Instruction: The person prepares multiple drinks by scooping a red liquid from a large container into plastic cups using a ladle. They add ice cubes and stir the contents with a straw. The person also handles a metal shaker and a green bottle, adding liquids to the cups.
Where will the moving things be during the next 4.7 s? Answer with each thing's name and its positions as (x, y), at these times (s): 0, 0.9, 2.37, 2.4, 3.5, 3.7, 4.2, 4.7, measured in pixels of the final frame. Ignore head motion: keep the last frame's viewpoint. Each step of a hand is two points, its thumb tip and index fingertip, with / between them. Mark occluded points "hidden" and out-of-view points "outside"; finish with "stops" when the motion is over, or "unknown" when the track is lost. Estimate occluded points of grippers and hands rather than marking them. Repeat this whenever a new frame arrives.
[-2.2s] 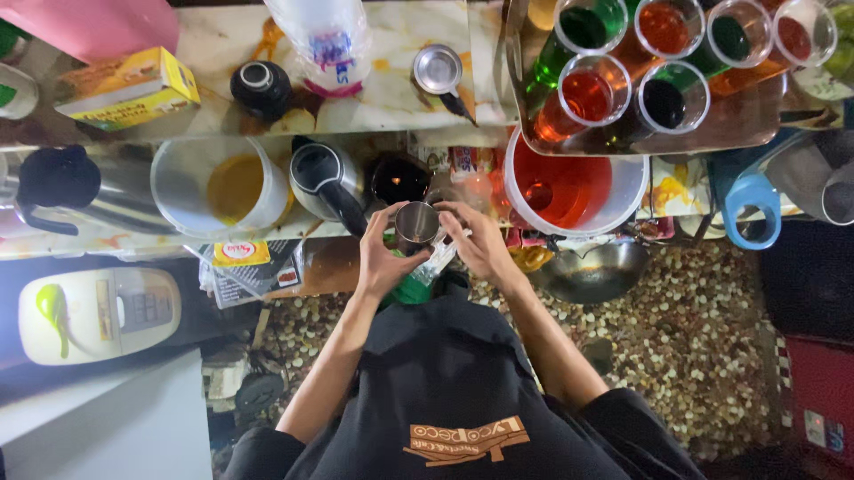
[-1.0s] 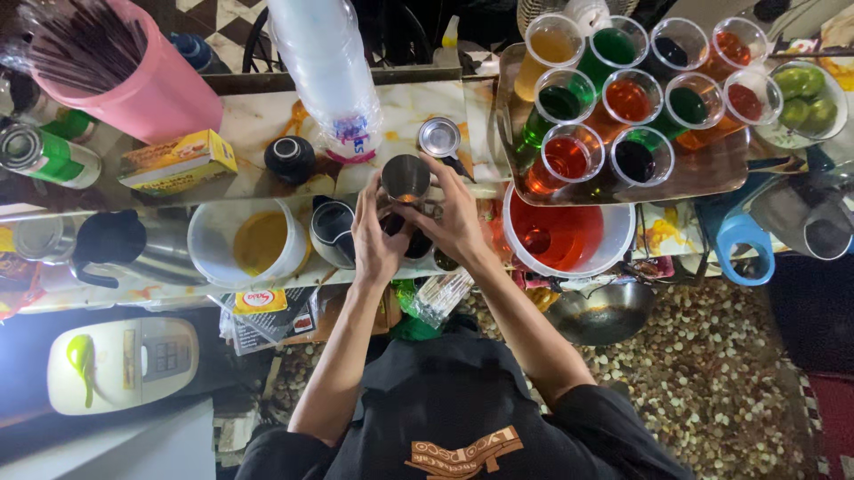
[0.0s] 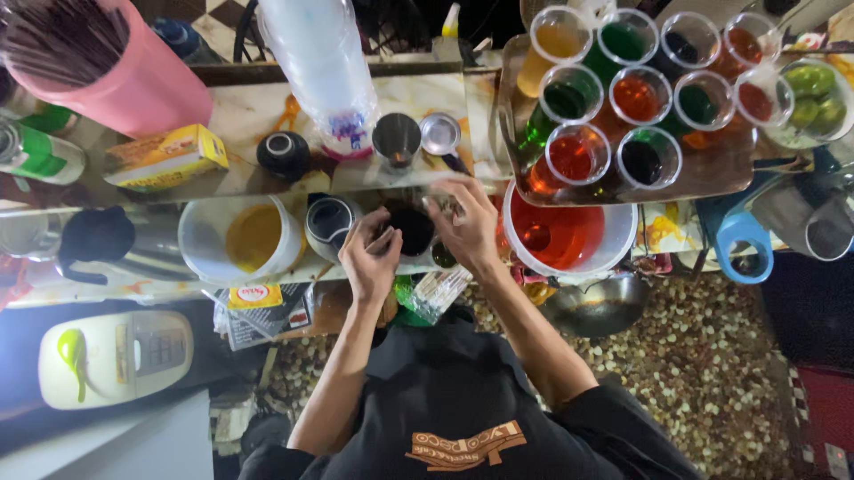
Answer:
clear plastic cup: (444, 252) hidden (477, 288) (478, 288) (483, 266) (482, 275) (497, 286) (490, 276)
long metal ladle: (534, 235) (534, 235) (534, 235) (534, 235) (495, 213) (508, 222) (547, 249) (556, 255)
left hand: (396, 233)/(387, 212) (440, 266)/(444, 228) (487, 313)/(488, 267) (488, 312)/(488, 266) (497, 286)/(482, 241) (494, 296)/(482, 249) (505, 308)/(496, 259) (502, 295)/(486, 250)
right hand: (431, 203)/(437, 185) (448, 259)/(450, 227) (499, 286)/(486, 292) (502, 283)/(488, 294) (480, 208)/(490, 193) (497, 226)/(506, 225) (572, 232)/(565, 236) (609, 249)/(586, 251)

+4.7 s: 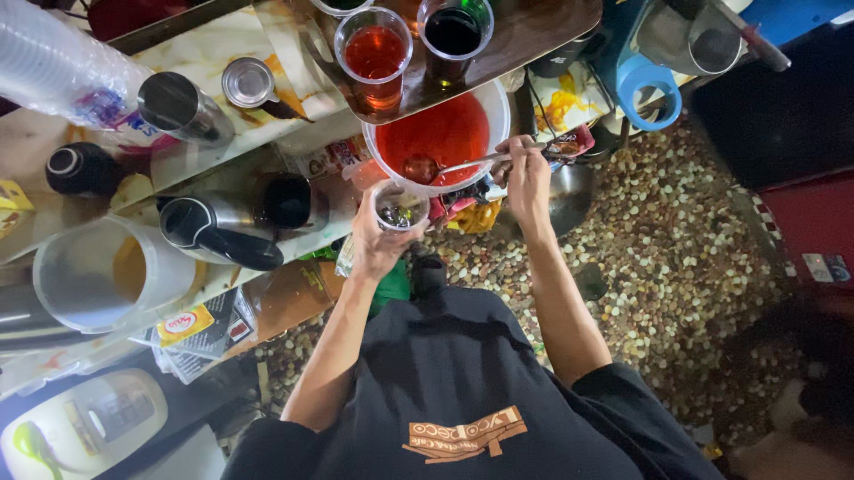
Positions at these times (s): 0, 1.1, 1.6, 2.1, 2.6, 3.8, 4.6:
clear plastic cup: (400, 208) (402, 192) (407, 180) (403, 180) (390, 180) (380, 177) (387, 183)
long metal ladle: (467, 164) (504, 161) (518, 151) (478, 163) (456, 171) (428, 188) (436, 208)
left hand: (427, 224)/(396, 185) (426, 205)/(388, 169) (432, 189)/(390, 154) (430, 184)/(394, 154) (417, 184)/(383, 158) (412, 185)/(371, 157) (395, 186)/(377, 165)
right hand: (519, 139)/(500, 150) (573, 148)/(552, 159) (599, 133)/(575, 145) (550, 141)/(527, 150) (517, 152)/(494, 162) (428, 193)/(413, 178) (436, 217)/(424, 199)

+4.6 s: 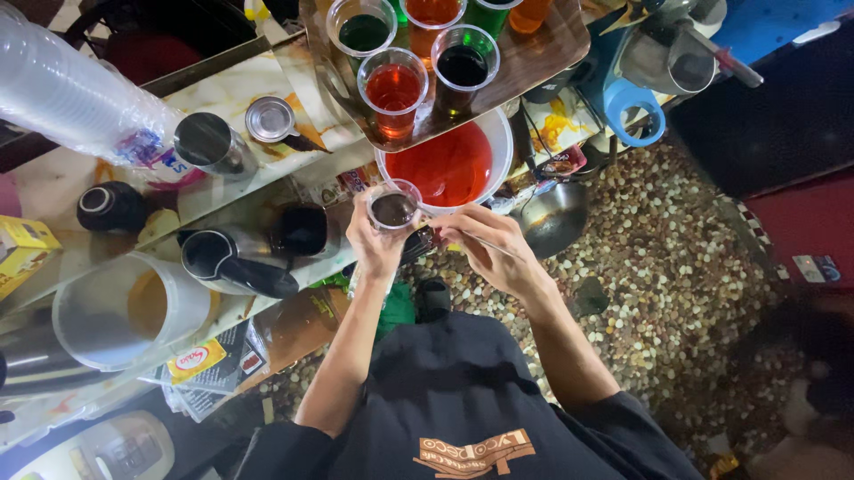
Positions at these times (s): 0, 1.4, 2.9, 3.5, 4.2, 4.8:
long metal ladle: (447, 228) (479, 185) (457, 222) (466, 225) (482, 182) (478, 194)
left hand: (402, 211)/(383, 192) (418, 218)/(387, 188) (424, 210)/(388, 180) (424, 215)/(383, 184) (420, 222)/(383, 193) (416, 221)/(378, 195)
right hand: (446, 237)/(434, 221) (502, 175)/(487, 178) (466, 228)/(451, 217) (479, 229)/(463, 218) (488, 184)/(484, 177) (503, 188)/(492, 185)

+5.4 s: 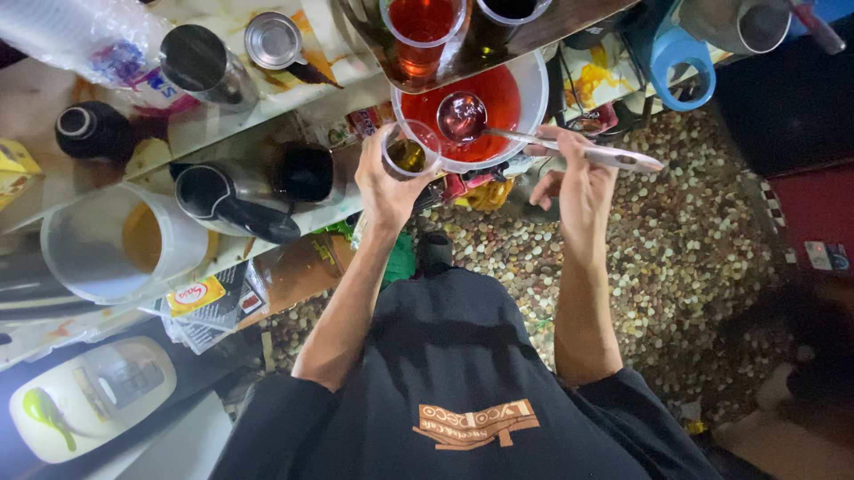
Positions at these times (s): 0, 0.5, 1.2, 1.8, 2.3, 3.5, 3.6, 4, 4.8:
clear plastic cup: (410, 151) (413, 151) (414, 154) (412, 154) (406, 157) (421, 168) (421, 171) (413, 172) (403, 170)
long metal ladle: (534, 140) (499, 152) (496, 156) (542, 136) (502, 126) (492, 70) stops
thin stirring spoon: hidden hidden hidden hidden hidden (436, 160) (437, 159) (422, 164) (410, 164)
left hand: (439, 161)/(394, 121) (445, 160)/(402, 126) (446, 163)/(398, 127) (447, 165)/(401, 129) (440, 166)/(394, 132) (451, 179)/(410, 146) (452, 183)/(410, 148) (446, 187)/(398, 151) (430, 185)/(387, 148)
right hand: (569, 132)/(546, 126) (529, 145)/(507, 139) (528, 166)/(502, 153) (588, 144)/(563, 127) (514, 125)/(505, 114) (451, 164)/(451, 153) (439, 162)/(443, 144) (431, 158)/(425, 118) (432, 143)/(421, 109)

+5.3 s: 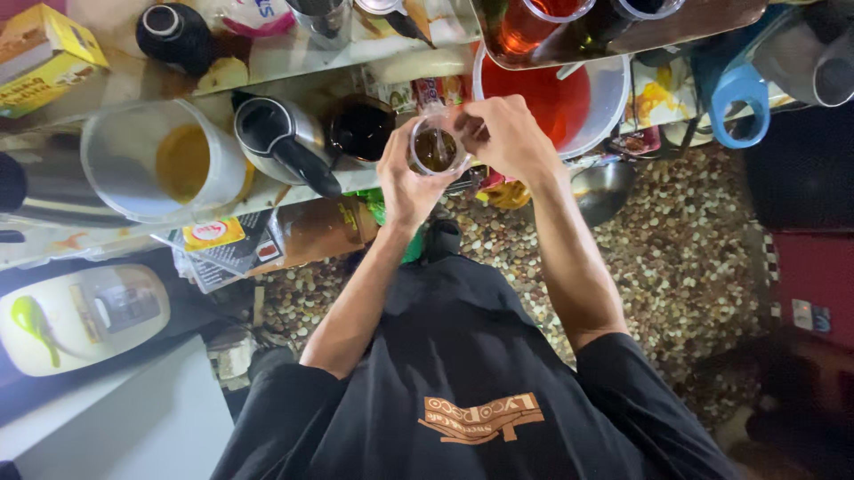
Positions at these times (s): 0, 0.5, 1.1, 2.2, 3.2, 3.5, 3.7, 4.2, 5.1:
clear plastic cup: (436, 145) (434, 143) (432, 150) (404, 149) (394, 151) (396, 150) (394, 149) (387, 143) (398, 138)
thin stirring spoon: (439, 140) (445, 132) hidden (432, 149) (399, 150) (401, 153) (399, 148) (421, 92) (433, 61)
left hand: (465, 156)/(424, 117) (460, 158)/(422, 116) (462, 163)/(419, 121) (432, 161)/(390, 125) (423, 164)/(378, 128) (421, 158)/(378, 128) (425, 163)/(379, 126) (417, 155)/(368, 117) (427, 149)/(383, 111)
right hand: (467, 137)/(456, 124) (453, 146)/(436, 121) (436, 149)/(437, 90) (459, 170)/(446, 142) (410, 167)/(405, 153) (415, 173)/(402, 160) (405, 155)/(399, 137) (430, 74)/(426, 61) (452, 59)/(444, 53)

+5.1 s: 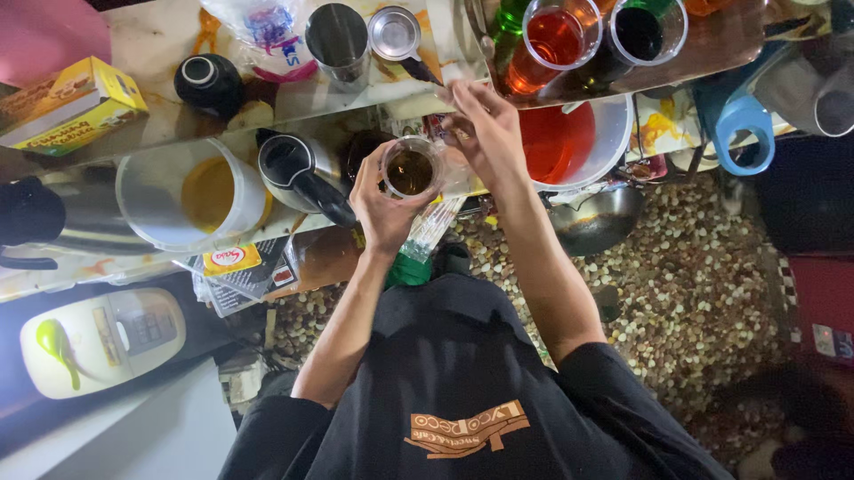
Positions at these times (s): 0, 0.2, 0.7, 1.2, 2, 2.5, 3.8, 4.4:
clear plastic cup: (411, 168) (411, 169) (409, 163) (407, 146) (399, 205) (378, 226) (373, 227) (369, 219)
thin stirring spoon: (444, 96) (448, 75) (441, 79) (452, 76) (437, 149) (436, 144) (404, 154) (419, 158)
left hand: (439, 179)/(397, 143) (440, 182)/(397, 144) (437, 179)/(396, 138) (437, 158)/(396, 121) (425, 217)/(389, 184) (411, 232)/(363, 210) (406, 233)/(352, 211) (401, 226)/(350, 202)
right hand: (463, 95)/(455, 88) (452, 56)/(450, 51) (455, 46)/(454, 47) (456, 62)/(455, 71) (446, 137)/(440, 164) (438, 152)/(435, 145) (403, 156)/(403, 151) (453, 146)/(445, 152)

